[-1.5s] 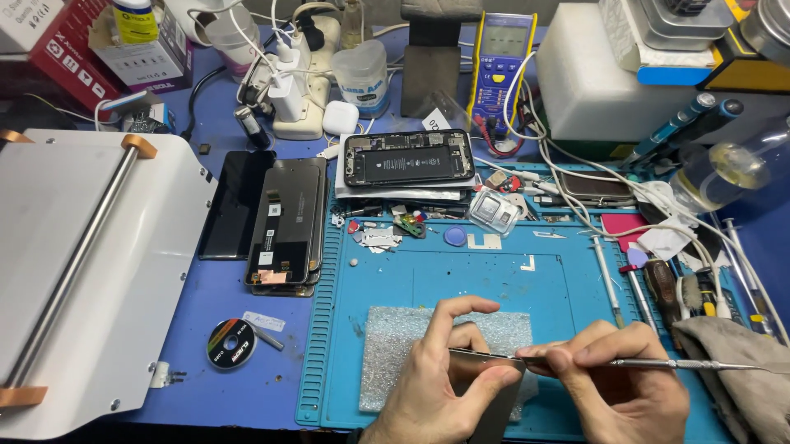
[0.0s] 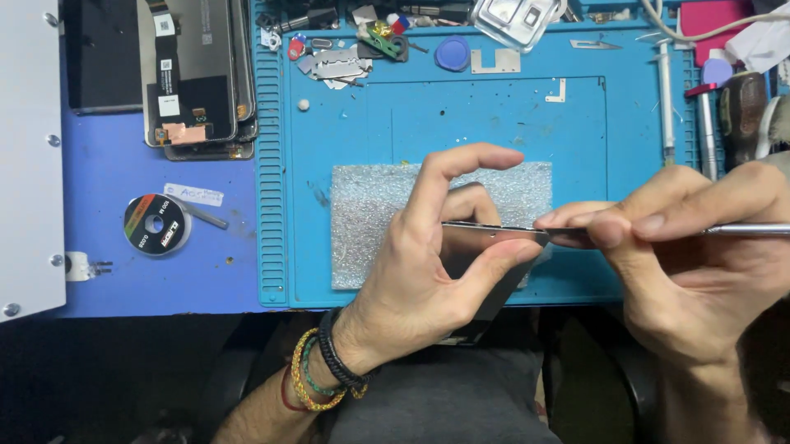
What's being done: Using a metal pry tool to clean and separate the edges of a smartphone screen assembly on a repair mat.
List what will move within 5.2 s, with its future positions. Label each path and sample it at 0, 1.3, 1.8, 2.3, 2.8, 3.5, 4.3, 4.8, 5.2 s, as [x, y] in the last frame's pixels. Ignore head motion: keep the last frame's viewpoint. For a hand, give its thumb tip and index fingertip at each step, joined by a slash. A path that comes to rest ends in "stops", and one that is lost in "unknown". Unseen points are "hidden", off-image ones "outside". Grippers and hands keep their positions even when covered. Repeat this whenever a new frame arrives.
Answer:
smartphone screen assembly: [488, 277] [481, 278] [483, 278] [484, 278] [479, 281] [475, 279] [468, 267] [466, 268] [473, 270]
metal pry tool: [704, 231] [681, 221] [698, 221] [693, 220] [693, 227] [701, 227] [681, 281] stops
left hand: [531, 242]/[509, 159] [528, 240]/[505, 154] [526, 240]/[508, 154] [527, 238]/[504, 153] [519, 227]/[483, 137] [519, 222]/[491, 148] [515, 221]/[478, 146] [514, 228]/[473, 159] [521, 228]/[476, 161]
right hand: [602, 219]/[636, 230] [590, 221]/[636, 217] [603, 216]/[648, 226] [602, 221]/[643, 219] [619, 213]/[676, 207] [620, 199]/[665, 212] [604, 263]/[587, 241] [616, 283]/[587, 237] [622, 263]/[576, 236]

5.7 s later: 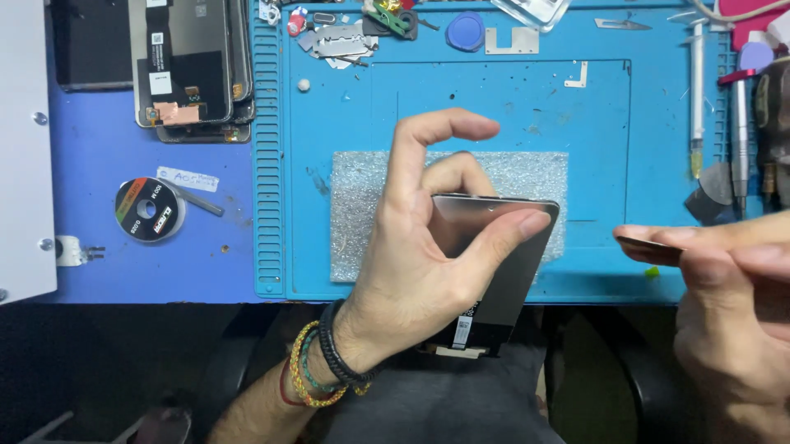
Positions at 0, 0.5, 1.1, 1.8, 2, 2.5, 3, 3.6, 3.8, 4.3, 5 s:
smartphone screen assembly: [486, 276] [491, 315] [460, 302] [475, 278] [471, 276] [458, 282] [458, 276] [465, 281] stops
metal pry tool: [741, 266] [614, 241] [576, 249] [645, 234] [634, 256] [625, 237] [615, 247] [615, 253] [620, 244] [620, 249] [617, 232]
left hand: [541, 218]/[487, 135] [512, 229]/[478, 132] [482, 395]/[485, 262] [476, 292]/[497, 226] [465, 283]/[494, 224] [446, 281]/[486, 230] [441, 283]/[486, 232] stops
right hand: [684, 236]/[689, 240] [548, 279]/[543, 287] [539, 277]/[519, 269] [614, 238]/[628, 234] [589, 236]/[616, 243] [569, 215]/[584, 234] [562, 217]/[555, 247] [552, 218]/[549, 249] [550, 206]/[549, 228] [552, 209]/[551, 241] [550, 200]/[559, 231]

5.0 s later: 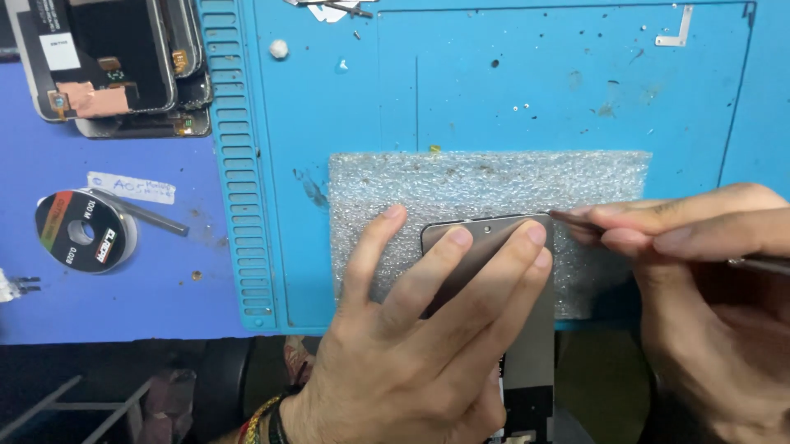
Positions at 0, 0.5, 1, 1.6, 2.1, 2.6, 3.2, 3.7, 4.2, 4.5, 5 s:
smartphone screen assembly: [512, 335] [465, 331] [463, 302] [447, 292] [431, 299] [443, 350] outside [588, 403] [600, 358] [614, 343] [598, 334]
metal pry tool: [728, 260] [714, 253] [731, 257] [691, 251] [631, 254] [667, 272] [721, 299] outside outside outside outside
left hand: [485, 347]/[543, 258] [456, 349]/[513, 263] [490, 294]/[501, 259] [461, 324]/[489, 270] [423, 355]/[483, 262] [461, 293]/[460, 260] [573, 423]/[483, 265] [641, 305]/[648, 269] [654, 293]/[645, 260] [651, 287]/[644, 253] [637, 283]/[633, 249]
right hand: [622, 204]/[635, 248] [657, 232]/[627, 234] [689, 230]/[638, 229] [667, 232]/[598, 225] [608, 250]/[565, 230] [727, 319]/[703, 313] [685, 343]/[634, 292] outside/[770, 260] [769, 190]/outside [708, 253]/[723, 245] outside/[723, 285]

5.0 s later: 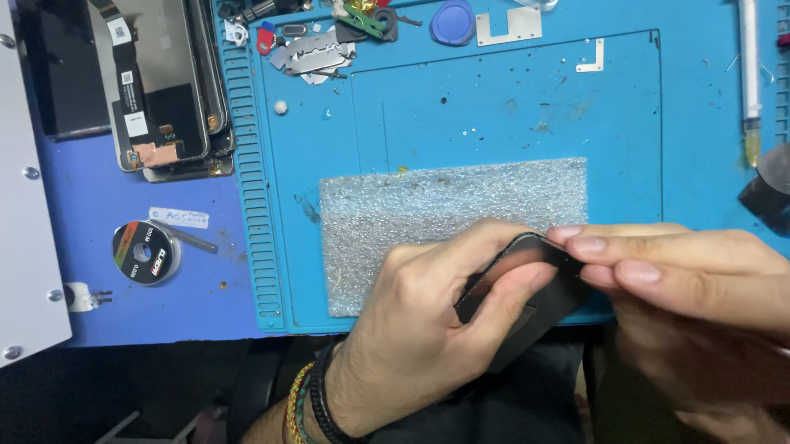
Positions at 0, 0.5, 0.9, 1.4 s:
metal pry tool: [704, 318] [699, 341] [696, 324] [715, 315]
left hand: [544, 274]/[540, 247] [536, 271]/[539, 248] [542, 278]/[542, 259] [544, 279]/[536, 266]
right hand: [696, 375]/[626, 274] [614, 291]/[560, 258] [596, 261]/[567, 241] [683, 360]/[644, 278]

